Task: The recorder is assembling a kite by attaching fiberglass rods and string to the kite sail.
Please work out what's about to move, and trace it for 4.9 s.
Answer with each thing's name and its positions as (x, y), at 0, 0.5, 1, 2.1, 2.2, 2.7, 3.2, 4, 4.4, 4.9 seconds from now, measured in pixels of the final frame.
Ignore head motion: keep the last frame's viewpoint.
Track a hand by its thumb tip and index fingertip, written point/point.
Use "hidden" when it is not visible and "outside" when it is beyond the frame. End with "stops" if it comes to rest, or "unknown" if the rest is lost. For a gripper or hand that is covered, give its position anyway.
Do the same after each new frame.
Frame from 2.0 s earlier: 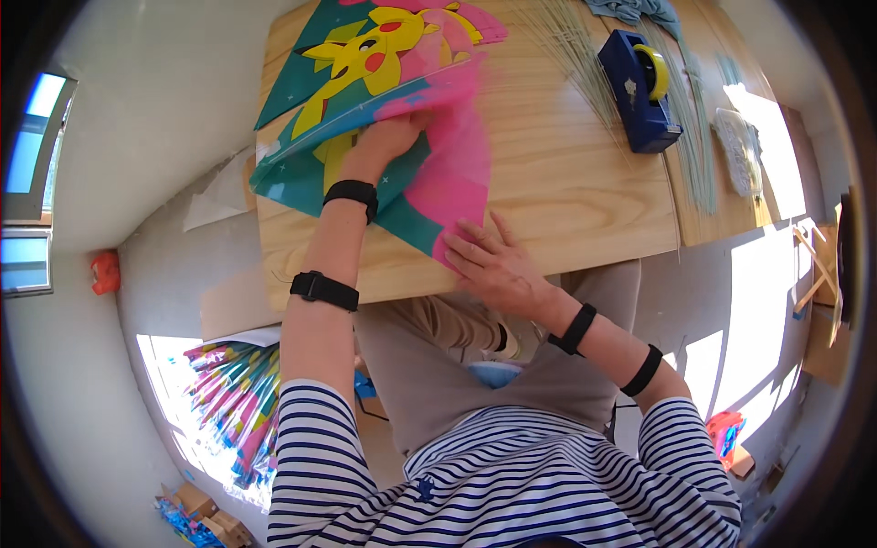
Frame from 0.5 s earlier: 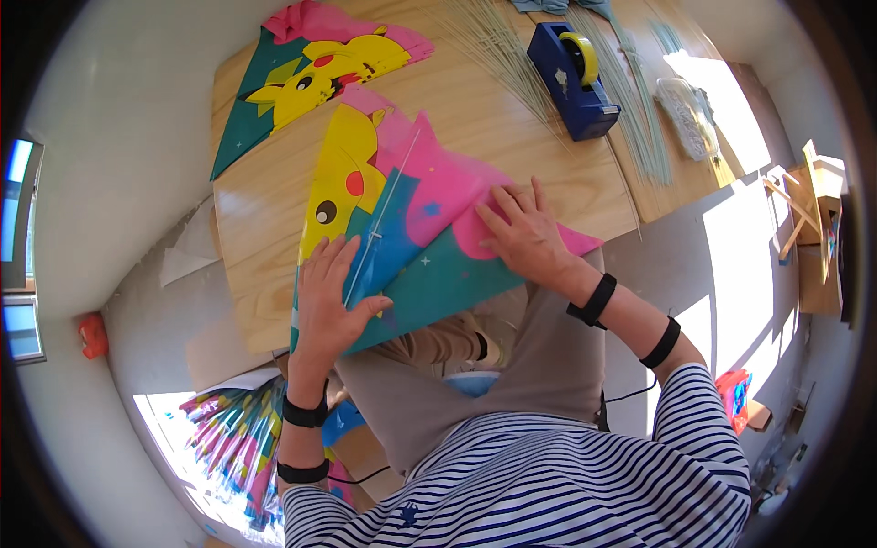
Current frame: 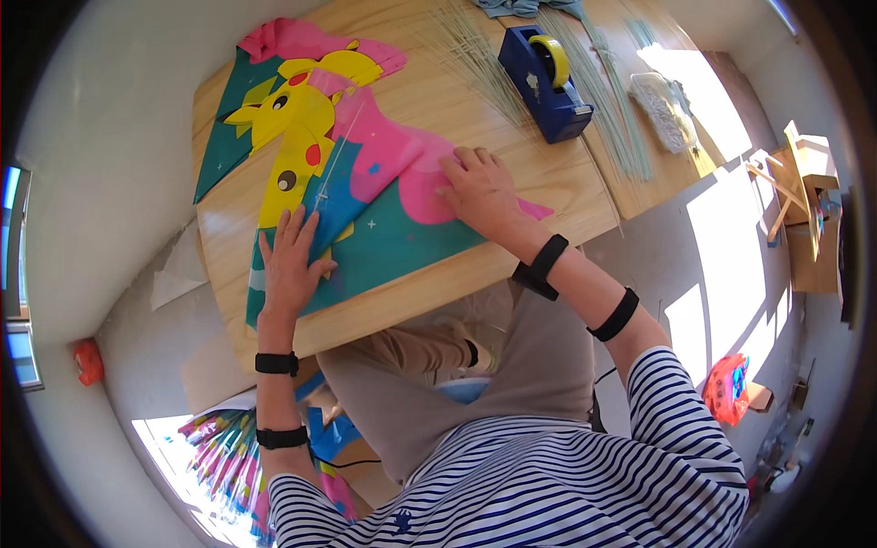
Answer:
teal and pink Pikachu kite sail: (363, 199) (357, 209) (356, 228) (356, 228) (356, 228) (356, 228) (356, 228) (364, 221) (368, 207) (363, 206)
thin fiberglass rod with connector: hidden (506, 83) (528, 143) (382, 291) (379, 290) (374, 290) (373, 291) (372, 277) (383, 275) (380, 284)
left hand: (331, 267)/(316, 217) (415, 327)/(388, 281) (414, 344)/(387, 306) (346, 316)/(341, 308) (340, 317)/(335, 310) (332, 316)/(329, 309) (331, 315)/(327, 310) (291, 294)/(282, 290) (221, 275)/(219, 277) (357, 303)/(353, 294)
right hand: (451, 188)/(457, 166) (530, 151)/(536, 145) (556, 184)/(556, 184) (453, 266)/(448, 265) (445, 267)/(441, 266) (440, 268)/(435, 269) (444, 262)/(435, 263) (485, 233)/(468, 233) (499, 236)/(483, 234) (497, 240)/(485, 237)

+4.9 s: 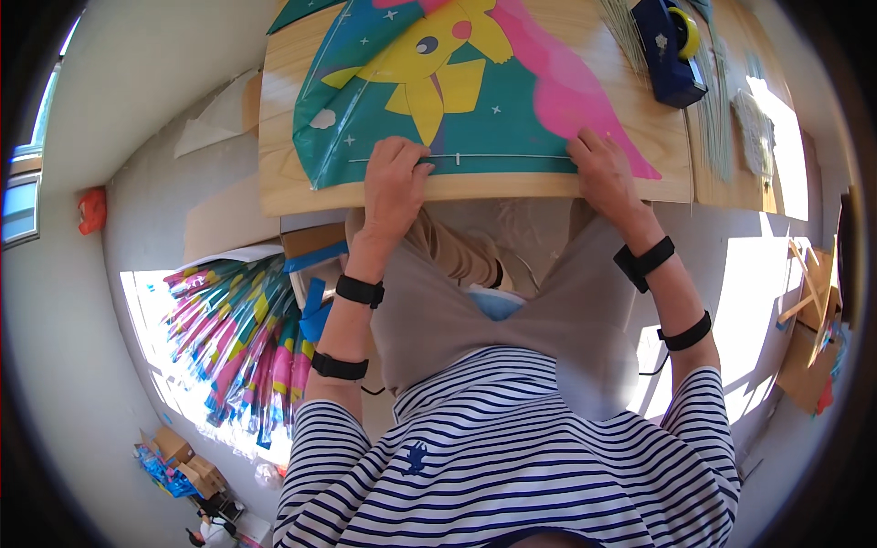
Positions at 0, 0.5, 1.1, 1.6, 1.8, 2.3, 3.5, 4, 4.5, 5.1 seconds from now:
thin fiberglass rod with connector: (458, 156) (482, 152) (524, 156) (533, 159) stops
left hand: (426, 167)/(426, 155) (452, 163)/(454, 154) (517, 165)/(519, 156) (522, 162)/(524, 155) (527, 159)/(529, 156) (514, 167)/(517, 164) (501, 163)/(504, 161) unknown
right hand: (586, 161)/(576, 153) (538, 207)/(540, 182) (536, 216)/(538, 185) (534, 218)/(535, 187) (535, 217)/(536, 191) (553, 209)/(562, 178) (568, 201)/(574, 170) stops

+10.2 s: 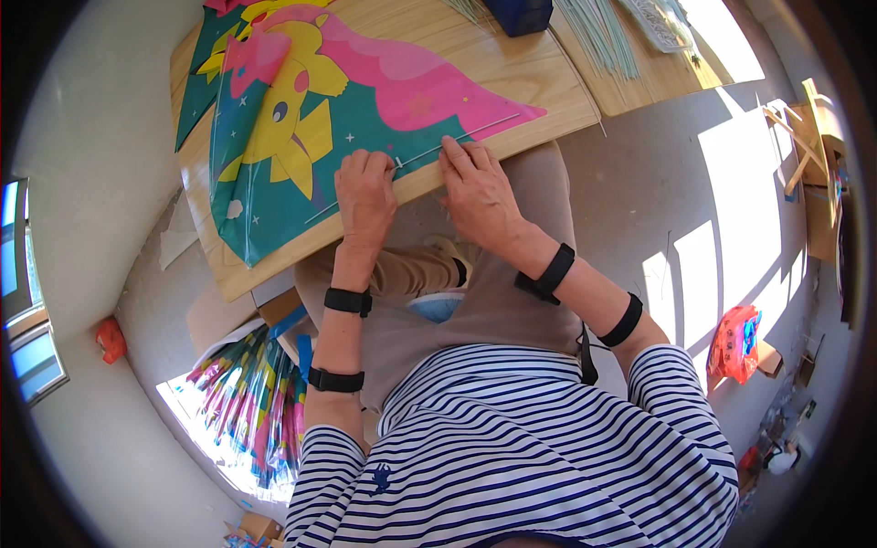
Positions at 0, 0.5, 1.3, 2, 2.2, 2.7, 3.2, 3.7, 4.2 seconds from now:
thin fiberglass rod with connector: hidden hidden hidden hidden outside (375, 108) (382, 150) (374, 157) (363, 194)
left hand: (391, 170)/(390, 168) (389, 170)/(388, 167) (391, 186)/(387, 183) (379, 198)/(377, 194) (372, 193)/(368, 189) (351, 120)/(365, 97) (368, 146)/(373, 150) (361, 156)/(366, 159) (354, 187)/(357, 188)
right hand: (454, 193)/(446, 151) (453, 192)/(446, 151) (499, 88)/(504, 76) (476, 30)/(482, 28) (481, 21)/(487, 20) (506, 222)/(515, 235) (524, 243)/(532, 241) (496, 231)/(493, 218) outside

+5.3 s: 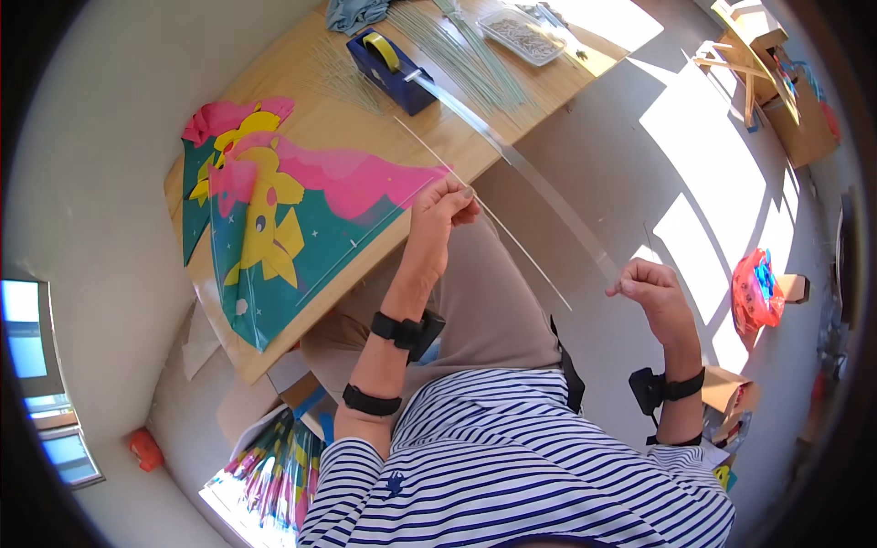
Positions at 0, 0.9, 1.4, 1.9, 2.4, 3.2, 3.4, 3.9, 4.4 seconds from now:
thin fiberglass rod with connector: (473, 196) (470, 183) (330, 101) hidden hidden hidden hidden hidden hidden
strip of clear tape: (521, 164) (509, 183) (500, 186) (500, 191) (498, 190) (494, 188) (496, 188) (496, 190) (502, 202)
left hand: (464, 189)/(468, 197) (461, 176)/(464, 182) (336, 102)/(338, 105) (381, 66)/(390, 53) (385, 58)/(377, 47) (404, 100)/(401, 102) (412, 96)/(415, 99) (412, 94)/(415, 96) (425, 101)/(428, 104)
right hand: (621, 281)/(620, 286) (597, 291)/(597, 296) (594, 300)/(595, 305) (592, 302)/(592, 306) (584, 287)/(583, 292) (576, 285)/(576, 288) (575, 285)/(575, 288) (573, 286)/(572, 289) (573, 294)/(574, 297)

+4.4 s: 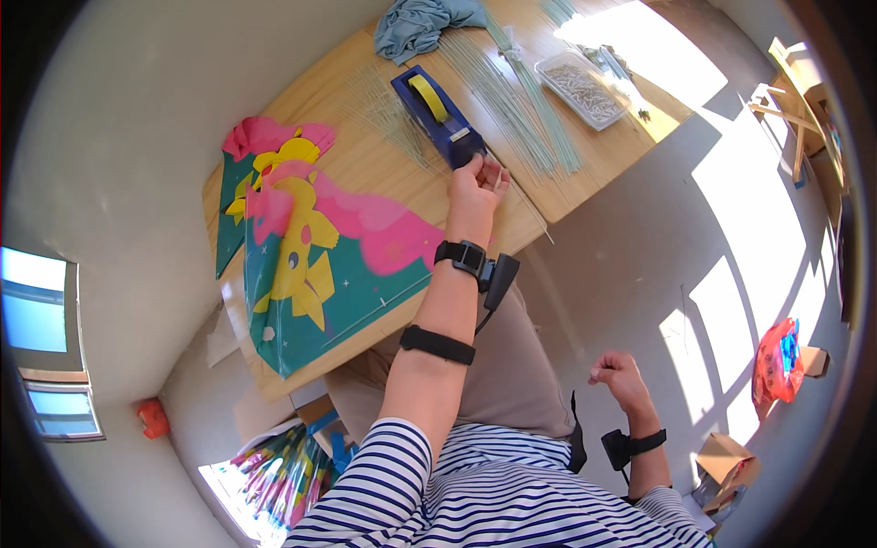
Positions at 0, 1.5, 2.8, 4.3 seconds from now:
strip of clear tape: (543, 274) (352, 391) (352, 373) (389, 294)
left hand: (476, 150)/(478, 154) (252, 411)/(244, 407) (266, 402)/(261, 401) (308, 345)/(302, 341)
right hand: (596, 372)/(596, 375) (513, 339)/(510, 332) (506, 298)/(506, 296) (510, 193)/(512, 193)

